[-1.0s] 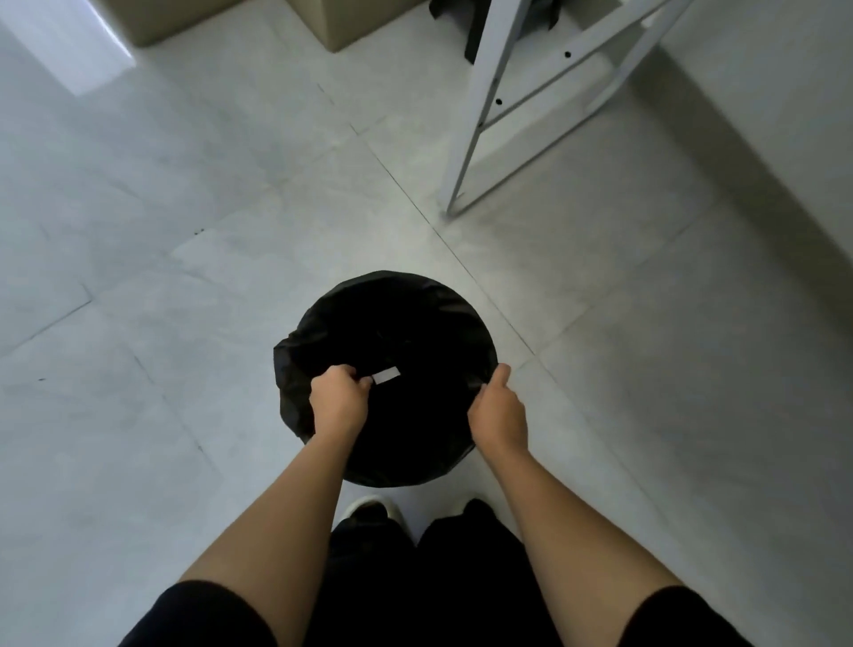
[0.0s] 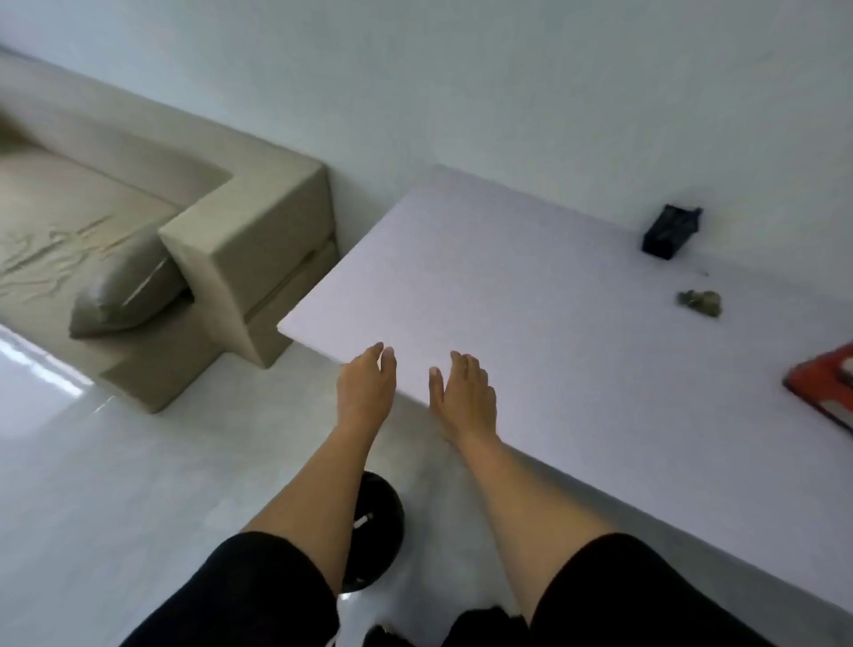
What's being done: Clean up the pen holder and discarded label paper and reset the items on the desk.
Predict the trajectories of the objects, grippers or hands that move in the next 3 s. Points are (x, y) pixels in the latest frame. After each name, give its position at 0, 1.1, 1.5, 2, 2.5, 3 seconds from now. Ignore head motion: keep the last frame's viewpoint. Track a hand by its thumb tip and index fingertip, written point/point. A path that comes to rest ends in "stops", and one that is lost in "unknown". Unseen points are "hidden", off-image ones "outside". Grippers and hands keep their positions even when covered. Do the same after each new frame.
red heat sealer: (826, 384) outside outside outside outside outside
left hand: (399, 342)/(393, 339) outside/(826, 342) outside/(835, 362) outside/(819, 317) outside/(824, 285) outside/(809, 269)
right hand: (449, 363)/(466, 347) outside outside outside outside outside

